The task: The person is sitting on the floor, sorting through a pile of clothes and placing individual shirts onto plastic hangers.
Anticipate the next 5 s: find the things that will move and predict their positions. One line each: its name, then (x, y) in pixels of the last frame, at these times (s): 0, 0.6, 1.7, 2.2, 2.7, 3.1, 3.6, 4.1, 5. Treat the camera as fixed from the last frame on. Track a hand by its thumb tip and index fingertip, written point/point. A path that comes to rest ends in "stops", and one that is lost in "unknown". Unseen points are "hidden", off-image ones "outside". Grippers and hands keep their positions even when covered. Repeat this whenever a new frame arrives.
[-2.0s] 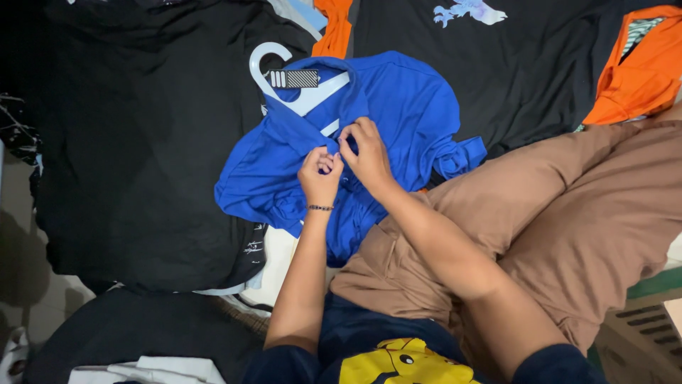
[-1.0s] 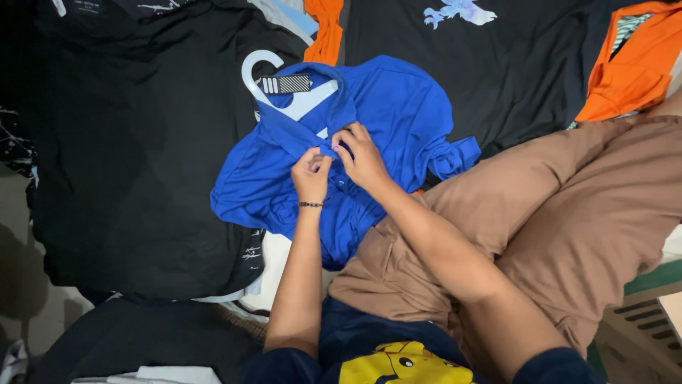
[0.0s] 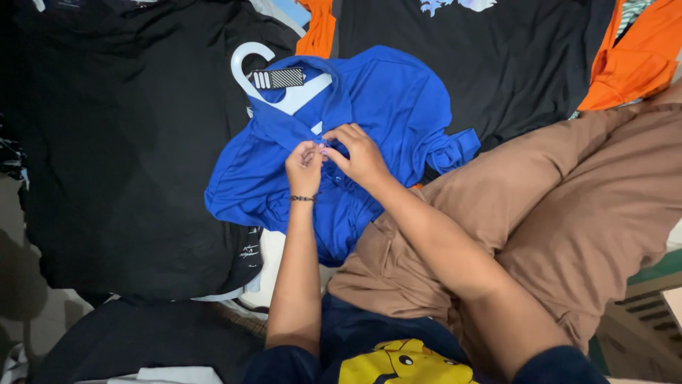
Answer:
blue polo shirt: (339, 156) (341, 156) (338, 158) (339, 157) (338, 161) (341, 164) (347, 173) (342, 163) (342, 155)
white plastic hanger: (283, 100) (283, 100) (283, 100) (283, 100) (283, 100) (299, 113) (315, 120) (310, 98) (348, 87)
left hand: (321, 147)/(321, 146) (323, 149)/(321, 151) (324, 150)/(326, 151) (319, 160)/(321, 152) (262, 148)/(246, 139) (263, 157)/(266, 151) (251, 152)/(259, 146) (259, 146)/(254, 145) (278, 123)/(278, 123)
right hand: (324, 151)/(325, 141) (333, 146)/(331, 142) (326, 152)/(325, 136) (332, 137)/(334, 139) (347, 125)/(335, 106) (363, 95)/(367, 61) (359, 121)/(358, 106) (373, 97)/(373, 80) (414, 130)/(411, 120)

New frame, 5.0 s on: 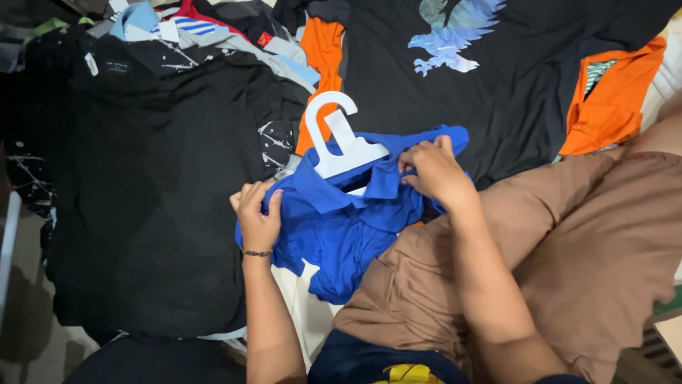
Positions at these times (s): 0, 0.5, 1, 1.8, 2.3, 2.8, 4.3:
blue polo shirt: (343, 213) (377, 190) (418, 155) (455, 33) (462, 26) (461, 29) (478, 30)
white plastic hanger: (346, 157) (408, 104) (467, 48) outside stops
left hand: (282, 189)/(281, 189) (322, 159)/(312, 160) (379, 126)/(368, 97) outside outside (473, 21)/outside (551, 36)/(572, 2)
right hand: (408, 184)/(405, 176) (442, 161)/(447, 151) (496, 109)/(503, 99) outside outside (479, 2)/outside (609, 13)/(604, 18)

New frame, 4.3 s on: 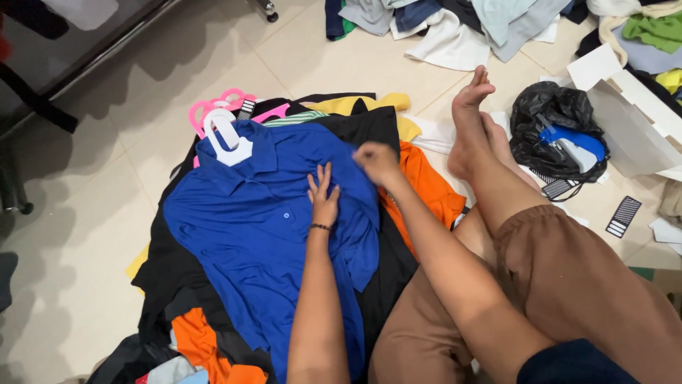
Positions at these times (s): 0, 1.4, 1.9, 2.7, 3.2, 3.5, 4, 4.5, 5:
blue polo shirt: (286, 229) (287, 218) (286, 225) (294, 239) (286, 252) (290, 236) (287, 246) (295, 243) (303, 230)
left hand: (338, 187)/(329, 163) (344, 243)/(332, 228) (353, 235)/(350, 230) (268, 349)/(261, 341) (261, 353)/(268, 351) (295, 357)/(282, 352) (292, 355)/(264, 367) outside (243, 310)/(225, 308)
right hand: (354, 157)/(355, 160) (359, 182)/(357, 163) (362, 203)/(360, 214) (405, 239)/(402, 210) (406, 249)/(392, 263) (386, 300)/(376, 279) (403, 268)/(390, 271) (419, 271)/(403, 280) (273, 308)/(262, 310)

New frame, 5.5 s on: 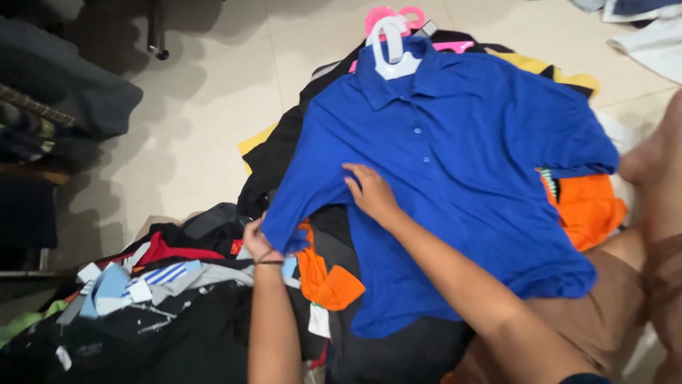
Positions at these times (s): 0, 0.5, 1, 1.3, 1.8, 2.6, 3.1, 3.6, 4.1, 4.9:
blue polo shirt: (442, 181) (422, 172) (413, 178) (421, 176) (428, 177) (426, 190) (433, 198) (435, 202) (433, 197) (428, 192)
left hand: (257, 220)/(264, 212) (256, 218)/(248, 208) (304, 208)/(298, 192) (352, 222)/(357, 200) (344, 225)/(356, 193) (363, 291)/(351, 286) (355, 302)/(333, 295) (345, 313)/(348, 315) (335, 325)/(337, 322) (429, 287)/(406, 253)
right hand: (348, 181)/(342, 168) (303, 191)/(299, 159) (376, 178)/(372, 159) (400, 191)/(410, 162) (378, 235)/(382, 198) (520, 276)/(539, 257) (536, 280)/(552, 258) (555, 250)/(560, 247) (605, 289)/(569, 267) (473, 259)/(495, 224)

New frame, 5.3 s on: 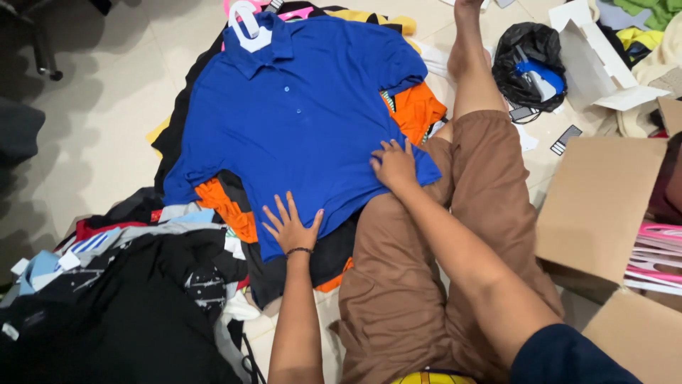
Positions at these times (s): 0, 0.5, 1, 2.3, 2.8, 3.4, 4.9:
blue polo shirt: (303, 128) (296, 169) stops
plain black t-shirt: (117, 315) (117, 315) (117, 315) outside (247, 315) (351, 271) (379, 274)
left hand: (323, 212)/(289, 193) (321, 241)/(297, 220) (310, 287)/(286, 266) (171, 379)/outside (340, 319)/(341, 319) (302, 293)/(298, 274) (368, 293)/(361, 266)
right hand: (372, 160)/(372, 154) (385, 171)/(384, 169) (345, 226)/(342, 209) (187, 379)/(190, 380) (279, 257)/(281, 251) (410, 295)/(387, 283) (394, 292)/(374, 292)

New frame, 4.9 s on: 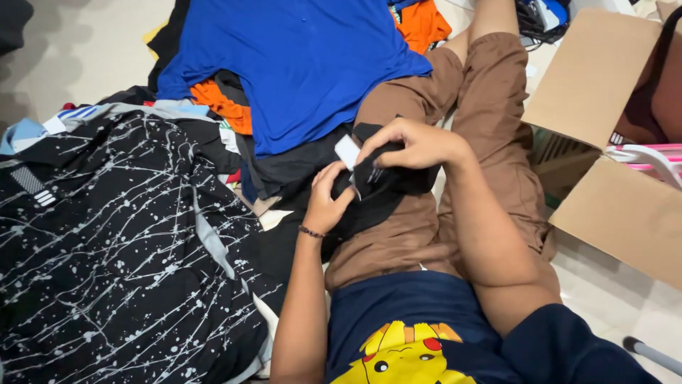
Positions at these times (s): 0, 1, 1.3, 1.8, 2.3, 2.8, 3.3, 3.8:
plain black t-shirt: (368, 192) (359, 192) (337, 193) (292, 195) (311, 193) (315, 188) (319, 197) (318, 191)
left hand: (355, 189)/(351, 164) (330, 172)/(324, 151) (263, 187)/(268, 190) (187, 222)/(201, 227) (199, 214)/(210, 225) (222, 231)/(203, 235) (198, 225)/(187, 237) (206, 215)/(196, 235)
right hand: (380, 164)/(362, 163) (335, 142)/(328, 141) (344, 150)/(342, 136) (279, 146)/(264, 135) (240, 210)/(236, 198) (230, 193)/(222, 193) (252, 207)/(247, 206) (242, 193)/(239, 188)

